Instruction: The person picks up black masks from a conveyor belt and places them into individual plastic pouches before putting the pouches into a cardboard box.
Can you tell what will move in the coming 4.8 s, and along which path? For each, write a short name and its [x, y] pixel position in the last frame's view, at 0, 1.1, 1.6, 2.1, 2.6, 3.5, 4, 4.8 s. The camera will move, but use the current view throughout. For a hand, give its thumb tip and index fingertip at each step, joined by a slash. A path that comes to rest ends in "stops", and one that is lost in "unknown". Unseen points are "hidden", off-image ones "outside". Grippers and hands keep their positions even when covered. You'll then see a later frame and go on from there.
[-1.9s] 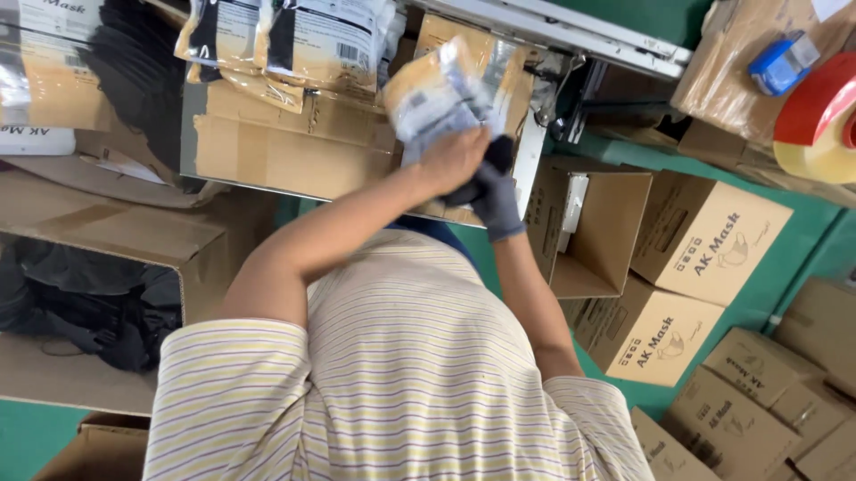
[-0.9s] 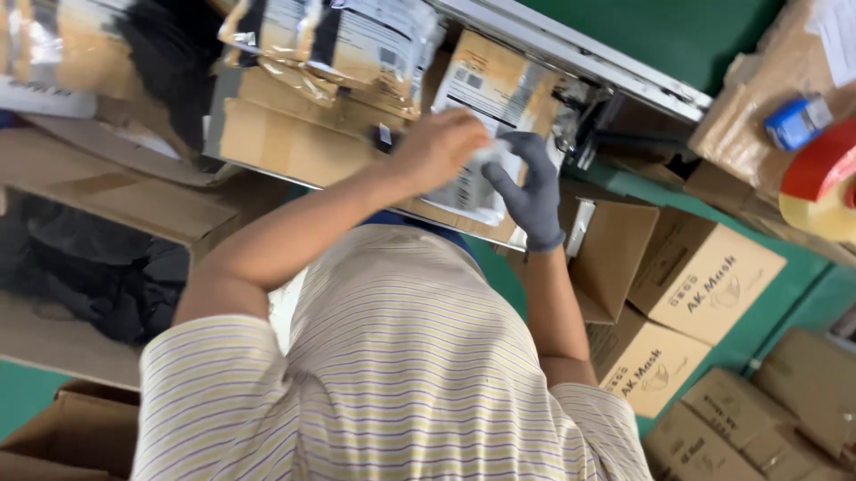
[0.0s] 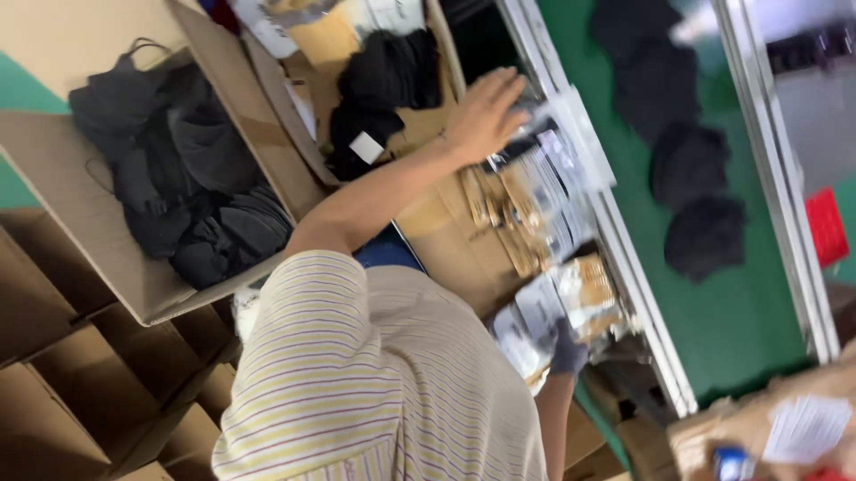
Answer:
AK Mask plastic pouch: [524, 154] [529, 108] stops
stack of empty AK Mask pouches: [555, 314] [532, 296] [573, 339] [576, 382] [546, 290] [500, 279] stops
small stack of empty AK Mask pouches: [321, 27] hidden [519, 254] [548, 281] hidden hidden hidden hidden
bundle of black masks: [705, 234] [705, 234] hidden hidden hidden [712, 252] [685, 190] [627, 249]
left hand: [524, 114]/[522, 78] outside [557, 274]/[555, 268] [578, 279]/[580, 272] [554, 298]/[549, 251] [638, 100]/[702, 47] [685, 162]/[734, 126] [686, 277]/[698, 237]
right hand: [572, 312]/[580, 316] [547, 305]/[554, 303] [587, 371]/[592, 370] [591, 421]/[594, 410] [567, 323]/[571, 315] [742, 248]/[768, 272] [739, 190]/[756, 206] [623, 281]/[702, 294]

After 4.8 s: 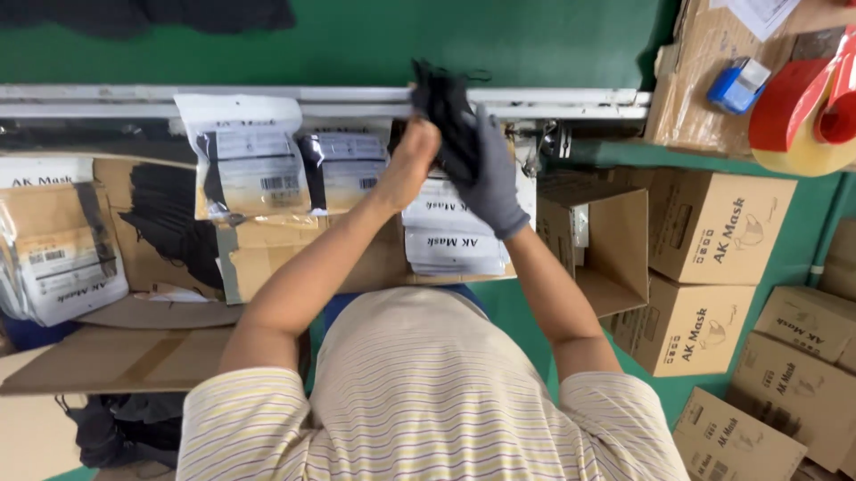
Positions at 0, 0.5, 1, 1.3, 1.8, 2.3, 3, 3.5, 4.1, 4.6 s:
stack of empty AK Mask pouches: [455, 220] [455, 220] [458, 195] [463, 191] [451, 197] stops
bundle of black masks: [445, 118] [459, 172] [523, 173] [503, 192] [480, 190] [507, 221] [502, 212] [387, 221] hidden hidden
AK Mask plastic pouch: [448, 200] [448, 200] [451, 168] [457, 164] [461, 166] [445, 180] [441, 170] [397, 238] [300, 143] [261, 151]
left hand: [434, 130]/[416, 82] [442, 214]/[467, 128] [443, 177]/[406, 138] [457, 194]/[418, 154] [474, 227]/[471, 215] [468, 223]/[471, 208] [477, 218]/[485, 190] [470, 247]/[466, 244] [238, 98]/[229, 100] [120, 92]/[27, 51]
right hand: [446, 162]/[483, 106] [446, 203]/[464, 139] [537, 178]/[526, 153] [517, 194]/[511, 177] [483, 220]/[478, 186] [517, 232]/[517, 200] [489, 217]/[483, 204] [431, 247]/[425, 227] [380, 182]/[381, 171] [434, 30]/[452, 13]

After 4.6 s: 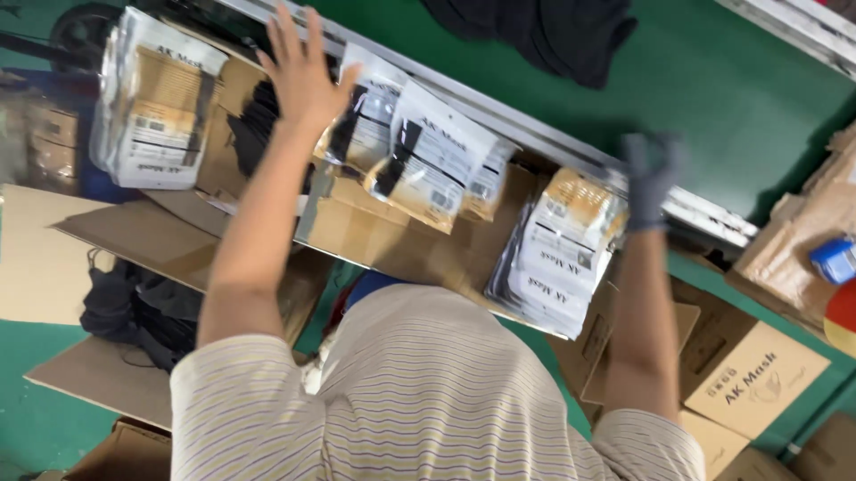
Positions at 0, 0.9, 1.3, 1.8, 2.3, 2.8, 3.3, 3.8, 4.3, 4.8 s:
bundle of black masks: [578, 33] [532, 14] [515, 27] [626, 191] [588, 239] [647, 240] [635, 257] [596, 305] [622, 262] [503, 269]
AK Mask plastic pouch: hidden hidden hidden [577, 263] [577, 263] [577, 263] [575, 248] [594, 246] [583, 262] [552, 304]
left hand: [360, 73]/[312, 12] [453, 16]/outside outside [622, 224]/[609, 162] [558, 269]/[619, 200] [596, 255]/[616, 210] [554, 289]/[553, 284] [594, 279]/[613, 265] [605, 308]/[619, 281] [591, 315]/[585, 308]
right hand: [632, 138]/[654, 132] [542, 8]/[588, 3] [518, 31]/[548, 11] [601, 228]/[663, 211] [583, 267]/[649, 221] [608, 264]/[645, 237] [619, 282]/[644, 250] [603, 310]/[605, 293] [606, 306]/[598, 291] [584, 304]/[580, 296]

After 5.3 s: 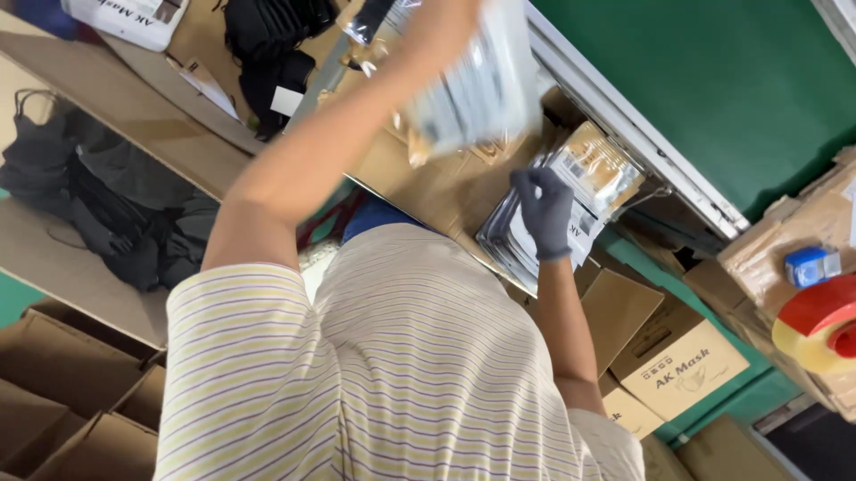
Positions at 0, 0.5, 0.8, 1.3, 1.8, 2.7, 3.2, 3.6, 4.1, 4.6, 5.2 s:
AK Mask plastic pouch: [475, 83] [460, 49] [434, 98] stops
single black mask: hidden hidden [228, 37] [220, 23] [216, 23] [214, 18] outside outside outside outside hidden
bundle of black masks: hidden hidden outside outside outside outside outside outside outside outside [632, 272]
left hand: [490, 25]/[487, 29] outside [263, 8]/[261, 6] [236, 10]/[230, 26] [236, 31]/[216, 20] [246, 16]/[239, 20] [181, 14]/outside unknown
right hand: [516, 173]/[519, 171] [455, 136]/[482, 73] [585, 119]/[617, 109] [610, 137]/[653, 144] [614, 136]/[657, 144] [617, 131]/[657, 141] [620, 127]/[658, 133] [626, 24]/[653, 38] outside outside [576, 246]/[617, 227]

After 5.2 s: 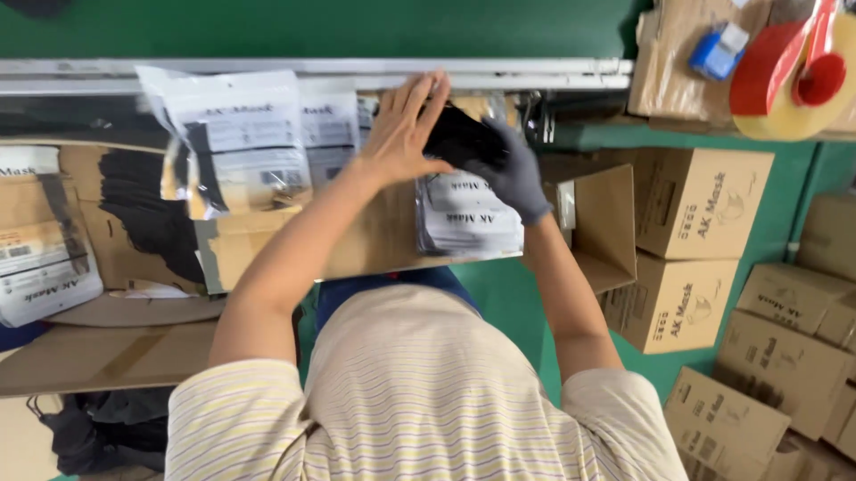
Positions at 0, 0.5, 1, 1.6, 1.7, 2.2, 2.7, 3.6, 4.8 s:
bundle of black masks: [461, 138] [479, 150] [533, 132] [544, 150] [540, 176] [518, 197] [518, 196] hidden hidden
AK Mask plastic pouch: [465, 180] [465, 180] [465, 180] [471, 161] [465, 159] [491, 164] [524, 198] [535, 289] [367, 136]
stack of filled AK Mask pouches: [267, 144] [267, 144] [267, 144] [267, 144] [267, 144] [267, 144] [267, 144] [267, 144] [239, 108]
left hand: [459, 164]/[438, 69] [440, 155]/[470, 99] [449, 174]/[460, 139] [455, 195]/[452, 192] [457, 194]/[453, 189] [484, 161]/[485, 154] [483, 213]/[495, 183] [489, 224]/[482, 223] [326, 94]/[274, 66]
right hand: [465, 151]/[488, 105] [454, 173]/[484, 105] [494, 155]/[504, 114] [521, 160]/[533, 122] [528, 176]/[538, 140] [505, 196]/[500, 177] [493, 198]/[488, 186] [489, 233]/[493, 216] [410, 156]/[412, 139]

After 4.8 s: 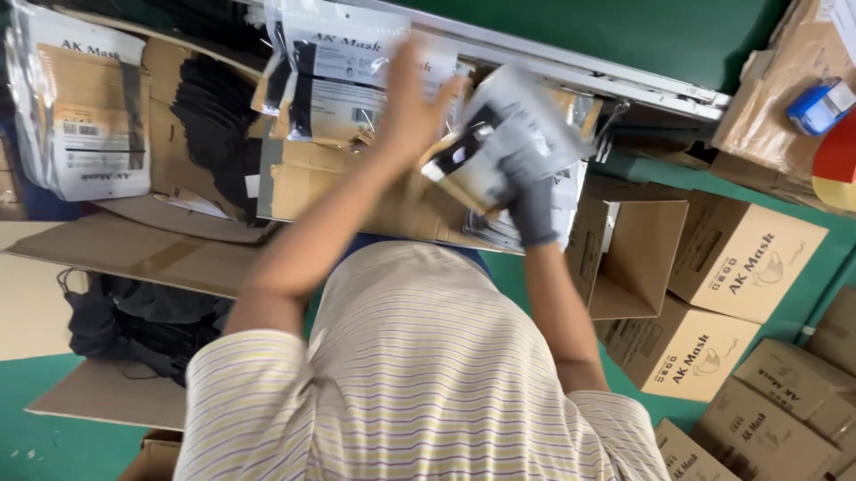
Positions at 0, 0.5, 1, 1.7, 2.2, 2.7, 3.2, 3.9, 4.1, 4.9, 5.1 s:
AK Mask plastic pouch: [506, 136] [403, 77] [406, 92] [506, 186] [668, 317] [624, 282] [615, 268] hidden hidden hidden hidden
stack of filled AK Mask pouches: [354, 80] [312, 76] [319, 82] [417, 144] [700, 276] [645, 246] [625, 250] [608, 244] [601, 243] [684, 279] [684, 279]
left hand: [448, 84]/[405, 48] [307, 69]/[291, 55] [307, 86]/[288, 62] [370, 158]/[360, 98] [677, 263]/[678, 234] [627, 242]/[622, 209] [615, 229]/[595, 208] [578, 262]/[579, 236] [556, 252]/[564, 232] [662, 275]/[658, 255] [602, 97]/[615, 76]
right hand: [510, 159]/[512, 142] [412, 86]/[424, 76] [415, 86]/[423, 65] [525, 196]/[544, 156] [671, 318]/[664, 302] [634, 288]/[633, 286] [600, 270]/[629, 255] [590, 257]/[614, 247] [596, 252]/[612, 231] [682, 246]/[678, 244] [718, 170]/[728, 162]

